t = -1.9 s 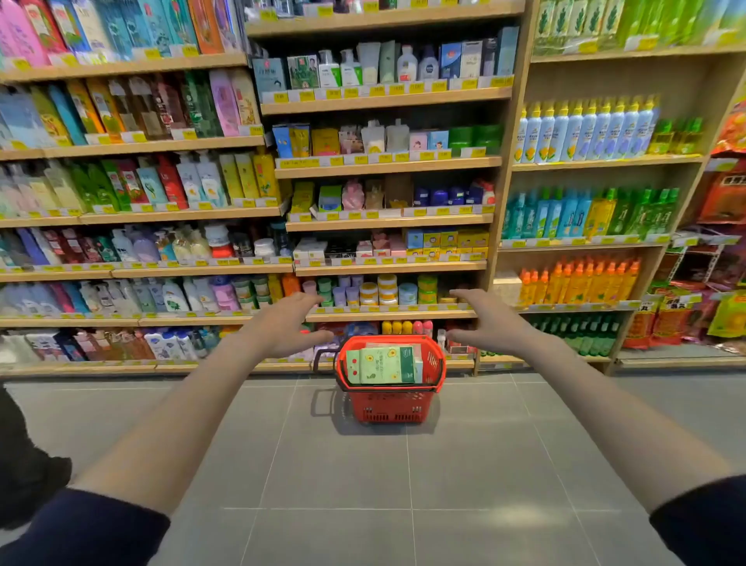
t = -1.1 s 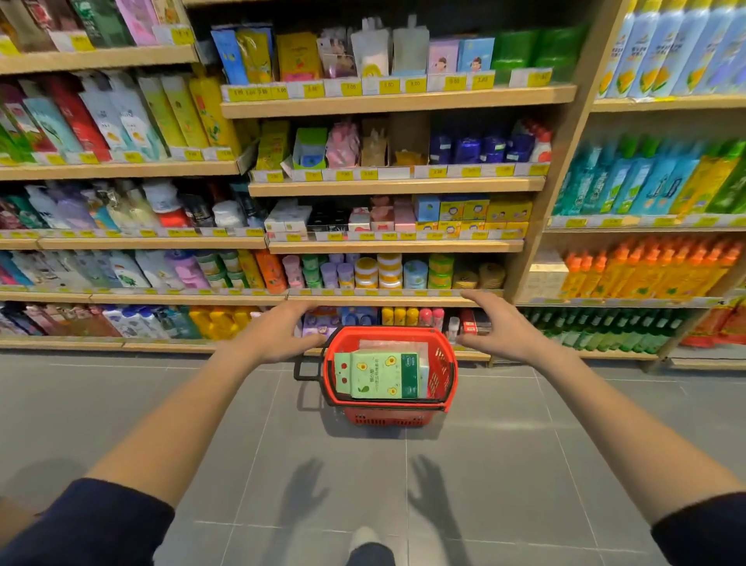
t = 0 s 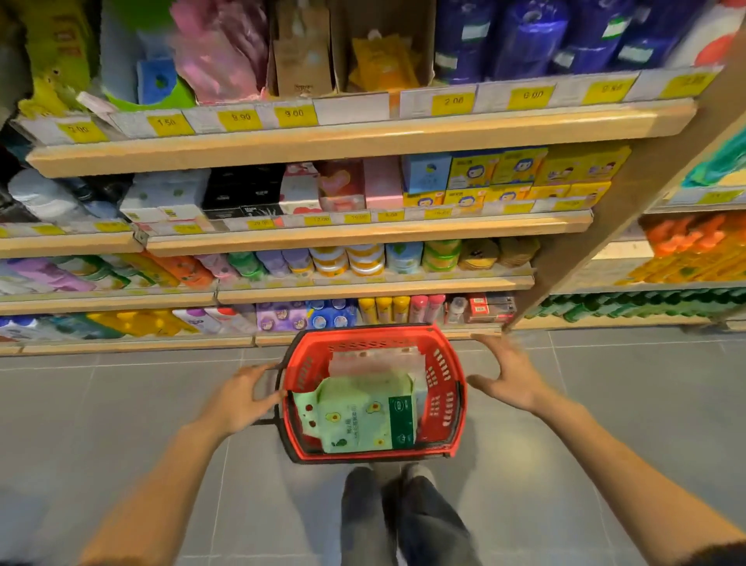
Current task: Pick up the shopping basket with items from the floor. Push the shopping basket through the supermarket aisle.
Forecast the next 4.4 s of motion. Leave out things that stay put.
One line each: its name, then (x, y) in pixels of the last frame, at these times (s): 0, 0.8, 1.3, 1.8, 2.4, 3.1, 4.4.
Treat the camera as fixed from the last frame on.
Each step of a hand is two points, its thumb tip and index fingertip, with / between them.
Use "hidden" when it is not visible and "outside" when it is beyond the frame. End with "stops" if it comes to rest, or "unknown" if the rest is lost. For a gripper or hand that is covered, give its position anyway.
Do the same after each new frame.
red shopping basket: (373, 393) (373, 402) (374, 403) (359, 379) (183, 372) outside outside
green avocado-print tissue pack: (359, 417) (365, 420) (368, 420) (347, 405) (123, 438) outside outside
light blue tissue pack: (375, 365) (377, 368) (377, 367) (357, 333) (107, 280) outside outside
left hand: (289, 392)/(277, 364) (301, 389)/(292, 373) (301, 396)/(293, 373) (261, 381)/(247, 357) outside outside outside
right hand: (463, 379)/(471, 335) (438, 390)/(446, 362) (442, 387)/(442, 359) (447, 351)/(447, 321) (332, 245)/(321, 189) outside outside

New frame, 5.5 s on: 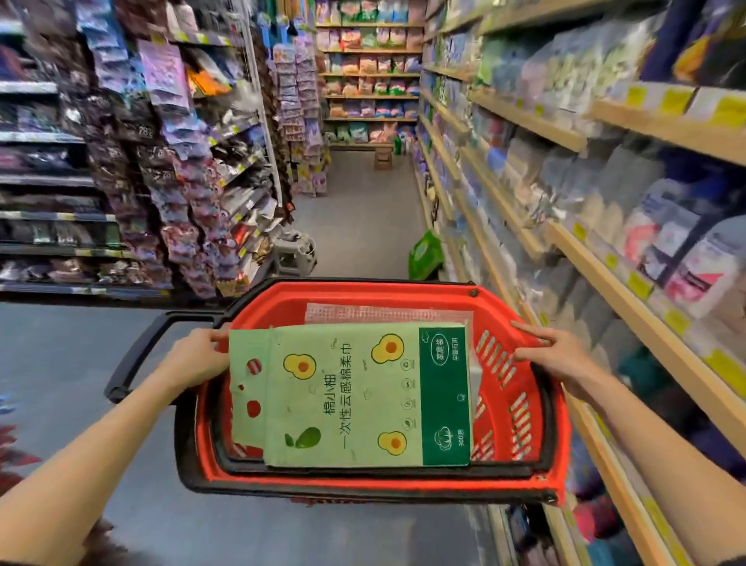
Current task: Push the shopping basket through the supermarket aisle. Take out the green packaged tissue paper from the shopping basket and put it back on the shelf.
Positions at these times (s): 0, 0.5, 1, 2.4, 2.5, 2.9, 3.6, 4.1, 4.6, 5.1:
red shopping basket: (379, 391) (345, 277) (321, 217) (358, 184) (362, 188) (382, 218) (410, 271) (419, 276) stops
green avocado-print tissue pack: (356, 396) (332, 281) (311, 218) (352, 183) (355, 187) (375, 216) (403, 268) (411, 275) stops
light blue tissue pack: (388, 316) (349, 222) (327, 174) (375, 170) (379, 177) (400, 211) (425, 267) (432, 273) (432, 267) (432, 267)
left hand: (249, 352)/(241, 338) (255, 249)/(251, 248) (255, 190)/(253, 191) (347, 159)/(351, 162) (354, 163)/(360, 167) (384, 197)/(390, 199) (416, 250)/(422, 250) (423, 256)/(429, 258) (416, 253)/(423, 253) (403, 254)/(411, 252)
right hand: (513, 362)/(511, 326) (423, 239)/(424, 224) (386, 188)/(392, 183) (395, 194)/(405, 195) (394, 201)/(405, 203) (400, 232)/(413, 234) (423, 289)/(433, 294) (429, 293)/(440, 296) (427, 282)/(437, 290) (408, 264)/(423, 260)

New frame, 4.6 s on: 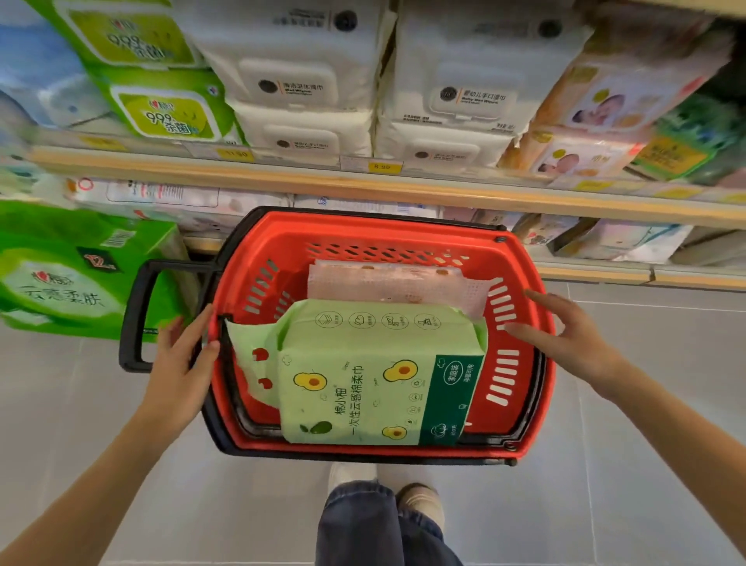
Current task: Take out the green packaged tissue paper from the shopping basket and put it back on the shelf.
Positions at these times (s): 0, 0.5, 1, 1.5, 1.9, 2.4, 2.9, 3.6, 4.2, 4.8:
green avocado-print tissue pack: (371, 376) (370, 381) (368, 366) (456, 250) hidden hidden hidden hidden hidden hidden
left hand: (217, 337)/(216, 300) (247, 413)/(240, 367) (275, 440)/(265, 386) (441, 368)/(257, 156) unknown
right hand: (504, 323)/(520, 289) (390, 404)/(327, 315) (377, 383)/(333, 294) (545, 299)/(511, 174) unknown

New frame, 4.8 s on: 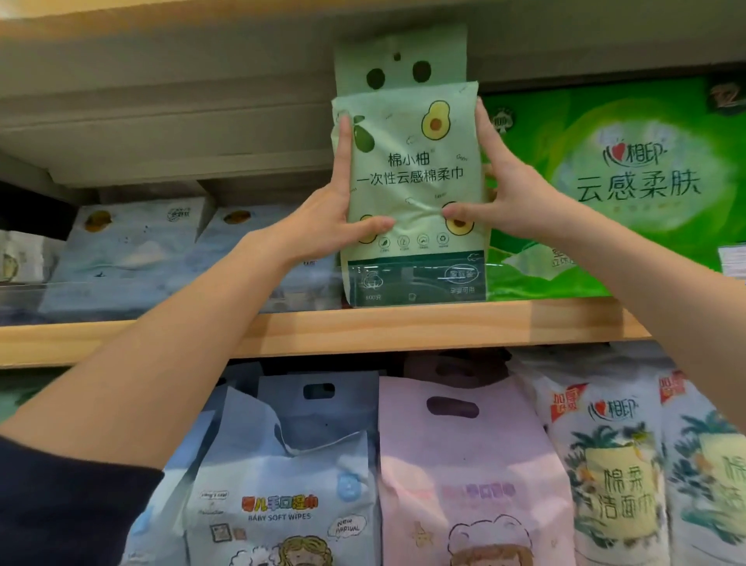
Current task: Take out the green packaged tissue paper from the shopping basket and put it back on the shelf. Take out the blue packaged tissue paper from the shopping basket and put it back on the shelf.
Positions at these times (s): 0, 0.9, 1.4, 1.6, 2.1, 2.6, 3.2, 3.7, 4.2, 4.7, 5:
green avocado-print tissue pack: (411, 177) (400, 195) (388, 191) stops
left hand: (396, 220)/(347, 116) (374, 231)/(339, 137) (252, 257)/(254, 193) (196, 374)/(220, 286) unknown
right hand: (444, 209)/(475, 96) (445, 234)/(460, 126) (438, 275)/(462, 176) (439, 414)/(464, 267) unknown

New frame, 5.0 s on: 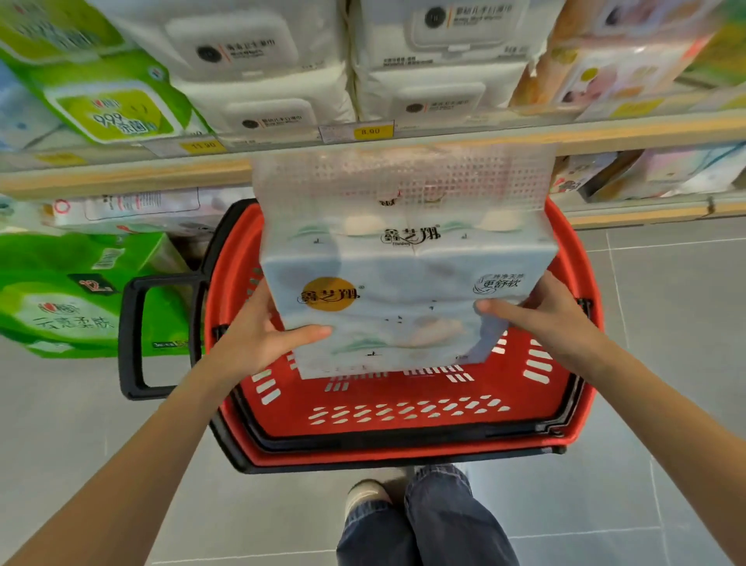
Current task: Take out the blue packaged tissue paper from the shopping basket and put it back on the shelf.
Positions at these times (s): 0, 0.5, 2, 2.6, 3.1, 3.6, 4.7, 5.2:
light blue tissue pack: (404, 286) (341, 43) hidden hidden hidden hidden hidden hidden
right hand: (482, 309)/(482, 273) (637, 256)/outside unknown

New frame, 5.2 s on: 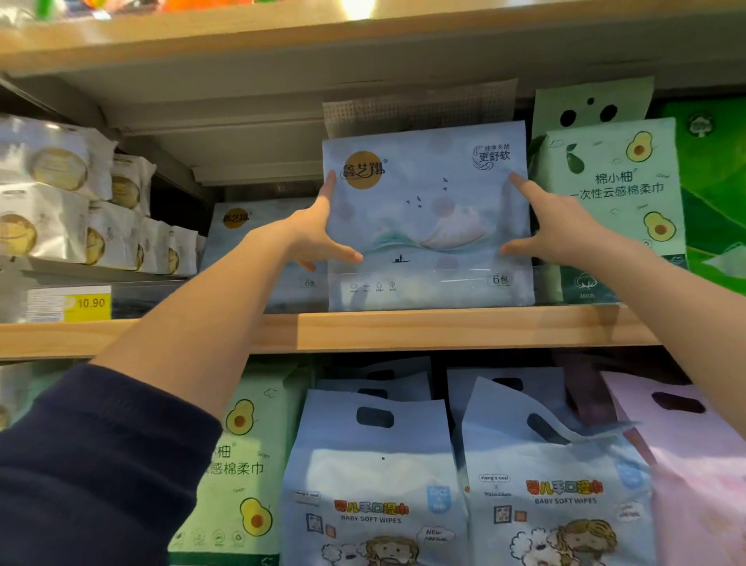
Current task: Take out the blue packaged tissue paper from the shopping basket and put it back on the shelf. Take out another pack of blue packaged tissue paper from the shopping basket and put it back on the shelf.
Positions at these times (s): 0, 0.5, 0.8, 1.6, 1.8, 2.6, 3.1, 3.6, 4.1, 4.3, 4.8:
left hand: (361, 256)/(329, 170) (330, 259)/(310, 199) (306, 281)/(288, 216) outside outside unknown
right hand: (500, 248)/(513, 170) (510, 249)/(522, 180) (526, 276)/(538, 199) outside outside unknown

